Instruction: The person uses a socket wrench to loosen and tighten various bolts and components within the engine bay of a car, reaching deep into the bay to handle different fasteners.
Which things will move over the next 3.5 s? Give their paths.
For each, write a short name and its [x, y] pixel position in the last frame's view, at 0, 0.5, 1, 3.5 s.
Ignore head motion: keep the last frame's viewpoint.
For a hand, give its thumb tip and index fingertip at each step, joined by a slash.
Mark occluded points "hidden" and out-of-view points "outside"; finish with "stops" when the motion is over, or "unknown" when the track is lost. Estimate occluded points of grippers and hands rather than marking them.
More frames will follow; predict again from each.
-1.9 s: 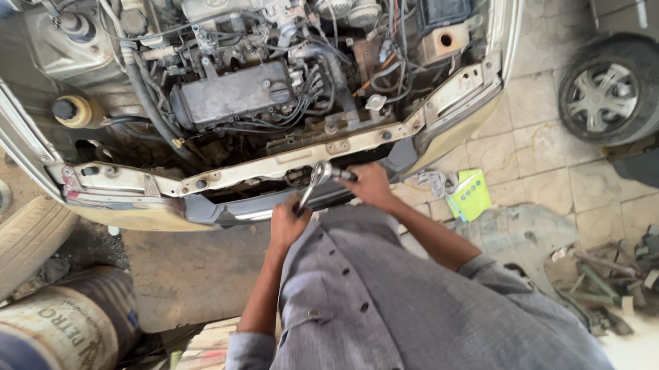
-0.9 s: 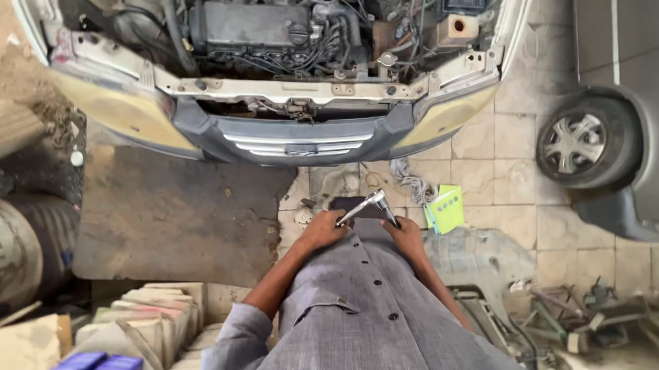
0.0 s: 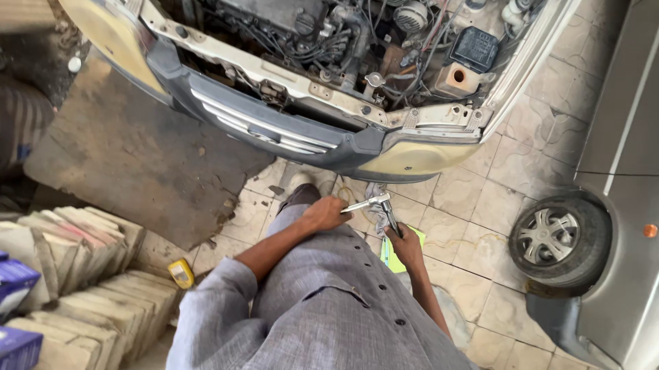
chrome ratchet wrench with socket extension: [375, 201] [408, 161] [453, 113] [505, 76]
left hand: [352, 216]/[345, 213] [386, 176]/[381, 173] [429, 120]/[422, 118] outside
right hand: [386, 228]/[390, 234] [418, 189]/[419, 189] [456, 120]/[454, 122] [518, 72]/[510, 72]

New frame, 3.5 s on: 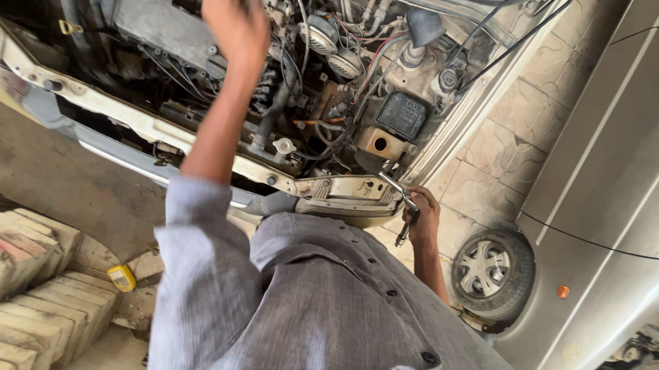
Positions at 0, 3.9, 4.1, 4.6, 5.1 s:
T-handle socket wrench: hidden [175, 150] [259, 169] [388, 272] [431, 276]
left hand: outside [189, 176]/[192, 170] [261, 198]/[262, 193] [356, 280]/[365, 266] [340, 267]/[346, 249]

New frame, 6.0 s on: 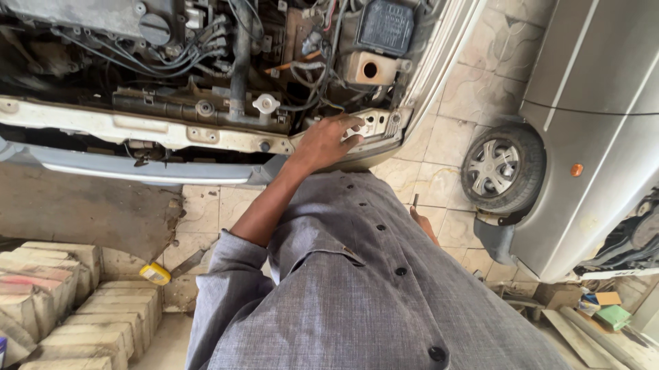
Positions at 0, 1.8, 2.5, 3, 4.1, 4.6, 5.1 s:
T-handle socket wrench: [415, 202] [436, 168] [419, 166] [402, 182] [375, 210] [382, 195] [383, 203]
small metal bolt: hidden hidden [285, 73] [259, 122] [237, 127] [227, 123] [226, 128]
left hand: [361, 141]/[362, 124] outside [284, 73]/[290, 63] [252, 116]/[259, 108] [247, 125]/[244, 121] [232, 123]/[224, 118] [234, 124]/[233, 116]
right hand: [409, 202]/[403, 218] [429, 168]/[423, 184] [412, 168]/[410, 178] [395, 179]/[391, 189] [370, 216]/[369, 221] [375, 199]/[375, 206] [375, 195]/[371, 203]

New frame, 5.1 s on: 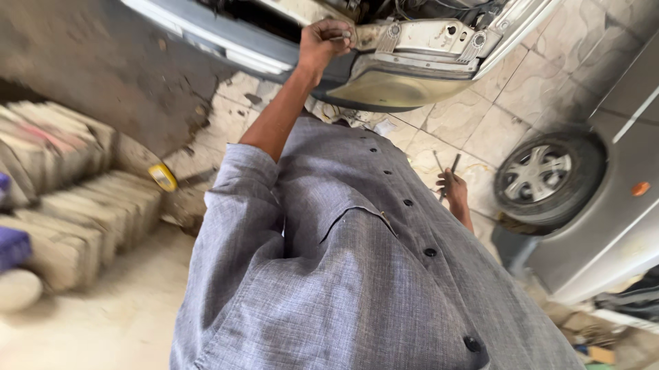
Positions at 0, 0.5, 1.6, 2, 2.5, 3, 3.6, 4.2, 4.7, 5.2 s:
T-handle socket wrench: [450, 173] hidden hidden hidden [436, 185] [542, 128] [454, 43] [432, 27] [409, 15] [424, 8]
small metal bolt: [338, 38] [374, 17] hidden hidden hidden hidden hidden hidden hidden hidden
left hand: [348, 36]/[348, 27] [380, 19]/[380, 13] [379, 27]/[383, 23] [378, 37]/[378, 29] [377, 30]/[385, 25] [378, 31]/[385, 22] [378, 32]/[385, 22] [375, 36]/[384, 24] stops
right hand: [446, 162]/[435, 171] [409, 180]/[402, 186] [406, 187]/[399, 190] [410, 187]/[403, 190] [435, 183]/[427, 185] [557, 138]/[543, 137] [455, 40]/[468, 50] [444, 31]/[441, 12] [417, 15]/outside outside

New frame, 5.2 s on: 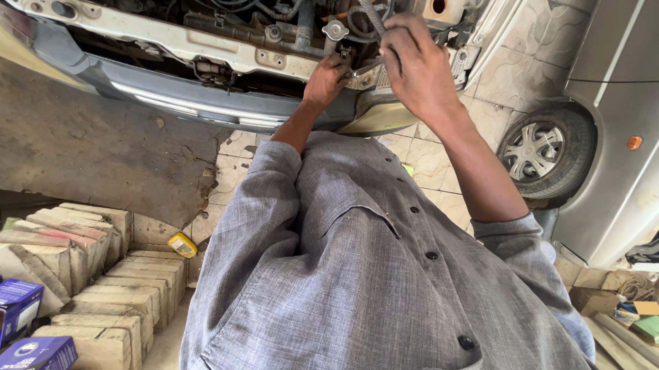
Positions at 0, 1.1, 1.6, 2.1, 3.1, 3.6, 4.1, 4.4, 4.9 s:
T-handle socket wrench: [383, 51] [360, 43] [369, 30] [355, 25] [328, 15] [324, 46] [331, 49] [333, 38] [323, 50]
left hand: [347, 82]/[349, 70] [351, 80]/[351, 62] [346, 72]/[342, 56] [342, 63]/[338, 49] [337, 48]/[336, 41] [331, 55]/[330, 47] [331, 54]/[333, 49] [333, 52]/[337, 45] [332, 53]/[335, 35]
right hand: [385, 48]/[388, 46] [376, 64]/[374, 56] [389, 63]/[360, 36] [360, 47]/[369, 12] [367, 59]/[330, 10] [343, 61]/[335, 31] [376, 59]/[324, 70] [363, 56]/[357, 61] [338, 59]/[342, 30]

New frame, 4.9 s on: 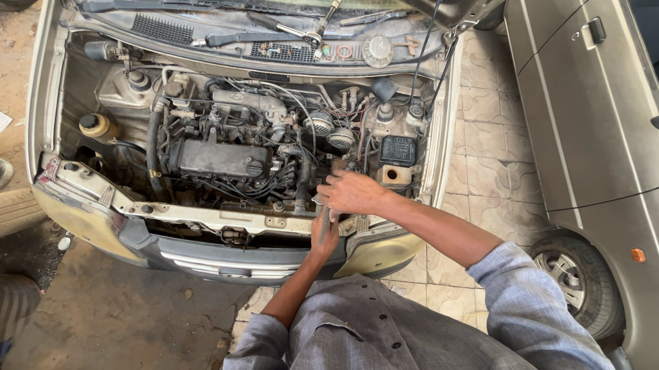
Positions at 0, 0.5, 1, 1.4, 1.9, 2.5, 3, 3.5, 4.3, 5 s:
T-handle socket wrench: [326, 214] [318, 204] [332, 191] [336, 195] [336, 191] [336, 185] [336, 185] [333, 188] [336, 183] [327, 199]
left hand: [335, 216]/[335, 206] [315, 211]/[312, 199] [322, 178]/[332, 180] [338, 169]/[346, 182] [345, 184]/[342, 186] [334, 203]/[328, 175] [328, 172]/[323, 172] [318, 146]/[324, 153] [353, 153]/[359, 157] [328, 220]/[323, 206]
right hand: [334, 215]/[334, 198] [320, 212]/[331, 190] [329, 187]/[331, 181] [352, 186]/[340, 167] [355, 175]/[334, 162] [347, 185]/[334, 167] [343, 189]/[351, 176] [332, 191]/[328, 169] [315, 207]/[308, 195] [323, 215]/[325, 192]

